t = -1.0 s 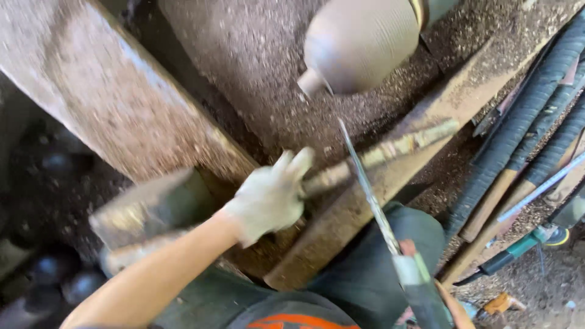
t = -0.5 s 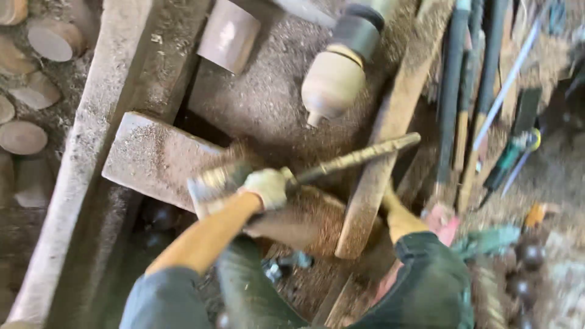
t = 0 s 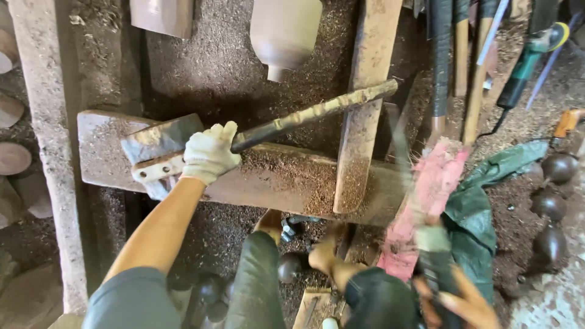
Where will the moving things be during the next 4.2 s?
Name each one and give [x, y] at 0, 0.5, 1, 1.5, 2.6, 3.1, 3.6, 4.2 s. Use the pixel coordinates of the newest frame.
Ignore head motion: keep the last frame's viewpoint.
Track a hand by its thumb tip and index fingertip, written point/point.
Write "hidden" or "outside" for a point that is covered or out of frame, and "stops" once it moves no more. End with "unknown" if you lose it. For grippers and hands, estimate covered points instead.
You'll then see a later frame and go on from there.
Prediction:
long turning chisel with black wrapped handle: [427, 224] [349, 170] [345, 165] [345, 167] [349, 160] [351, 163] [340, 166] [332, 173]
tool rest bar with three holes: [263, 133] [256, 119] stops
left hand: [236, 152]/[229, 134] [307, 105]/[316, 87] [306, 112]/[310, 103] [304, 116]/[305, 104] [298, 119]/[300, 109] [300, 117]/[301, 108] [294, 123]/[295, 112] [293, 121]/[295, 110]
right hand: [449, 303]/[428, 267] [366, 222]/[369, 174] [356, 213]/[361, 170] [361, 209]/[362, 168] [375, 198]/[366, 161] [376, 201]/[366, 161] [360, 206]/[355, 169] [348, 215]/[349, 178]

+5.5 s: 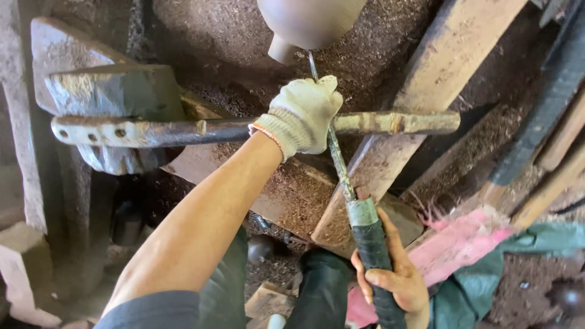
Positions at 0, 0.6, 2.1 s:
long turning chisel with black wrapped handle: [358, 205] [327, 214] [346, 207]
left hand: [314, 129]/[321, 114] [300, 132]/[306, 125] [305, 133]/[310, 120]
right hand: [372, 275]/[379, 209] [317, 282]/[342, 222] [355, 269]/[363, 210]

